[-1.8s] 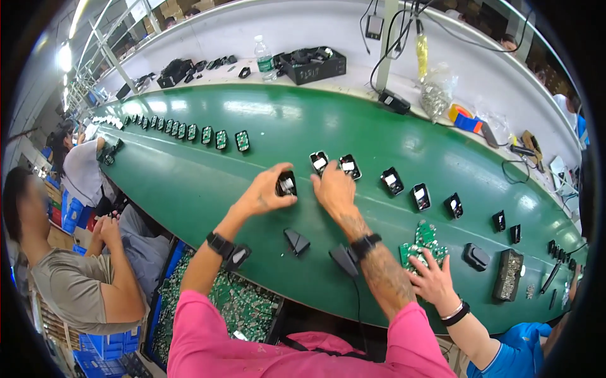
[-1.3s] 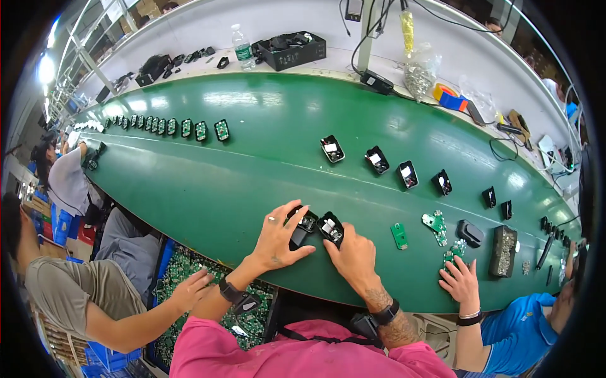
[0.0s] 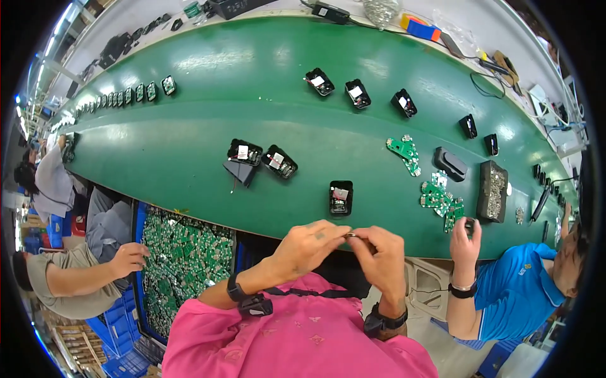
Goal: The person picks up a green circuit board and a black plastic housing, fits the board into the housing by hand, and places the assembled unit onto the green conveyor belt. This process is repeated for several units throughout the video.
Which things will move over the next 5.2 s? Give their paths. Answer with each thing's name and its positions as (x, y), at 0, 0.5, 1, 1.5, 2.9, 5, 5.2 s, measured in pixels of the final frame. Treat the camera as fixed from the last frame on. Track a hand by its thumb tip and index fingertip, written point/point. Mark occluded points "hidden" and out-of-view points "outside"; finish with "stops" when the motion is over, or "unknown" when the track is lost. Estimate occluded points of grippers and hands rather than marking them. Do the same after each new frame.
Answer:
black plastic housing: (341, 198) (341, 198) (341, 202) (345, 200) (357, 207) (349, 218) (350, 218)
green circuit board: (349, 234) (343, 190) (348, 195) (351, 207) (363, 207) (351, 234) (352, 235)
left hand: (341, 246)/(349, 222) (339, 220)/(319, 171) (347, 220)/(340, 182) (348, 223)/(337, 173) (356, 226)/(358, 182) (333, 240)/(353, 189) (335, 243)/(354, 191)
right hand: (355, 236)/(357, 232) (353, 192)/(355, 202) (355, 195)/(359, 205) (360, 204)/(365, 212) (377, 205)/(372, 211) (363, 243)/(366, 243) (364, 244)/(368, 246)

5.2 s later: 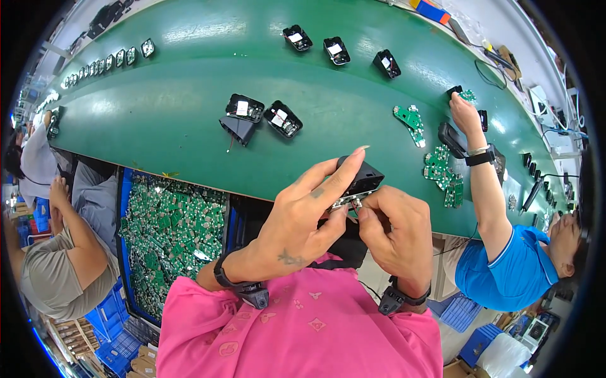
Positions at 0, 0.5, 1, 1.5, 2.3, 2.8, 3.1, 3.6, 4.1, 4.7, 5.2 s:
black plastic housing: (358, 178) (359, 181) (361, 187) (361, 187) (324, 185) (330, 197) (334, 189) (331, 194) (326, 224) (314, 256) (264, 158)
green circuit board: (352, 200) (354, 205) (356, 208) (358, 210) (329, 199) (322, 218) (331, 201) (330, 197) (325, 227) (314, 259) (264, 160)
left hand: (333, 208)/(358, 151) (337, 209)/(365, 154) (339, 211)/(364, 155) (339, 210)/(369, 161) (342, 208)/(349, 159) (339, 198)/(359, 168) (327, 196)/(346, 162) (336, 191)/(343, 163) (332, 193)/(344, 169) (328, 207)/(338, 181) (290, 152)/(296, 130)
right hand: (365, 211)/(370, 212) (363, 213)/(367, 212) (364, 216)/(369, 217) (362, 213)/(365, 215) (356, 197)/(363, 199) (357, 194)/(359, 208) (351, 187)/(360, 194) (350, 184)/(366, 201) (348, 197)/(360, 210) (345, 204)/(352, 186) (309, 159)/(312, 130)

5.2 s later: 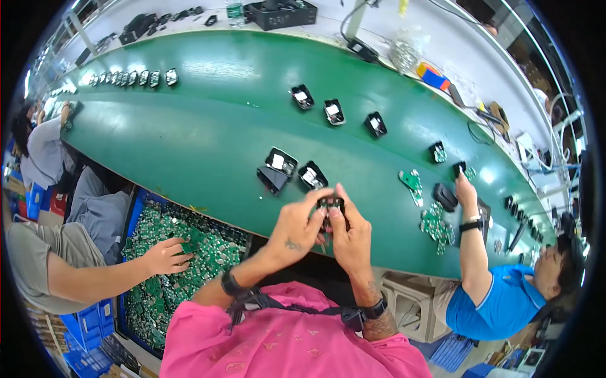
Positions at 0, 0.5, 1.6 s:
black plastic housing: (329, 211) (260, 78) (274, 78)
green circuit board: (329, 212) (260, 77) (275, 78)
black plastic housing with white label: (302, 97) (302, 97) (354, 219)
left hand: (320, 205)/(325, 188) (267, 85)/(255, 67) (342, 240)/(345, 199)
right hand: (334, 212)/(337, 189) (362, 229)/(364, 223) (352, 228)/(355, 230)

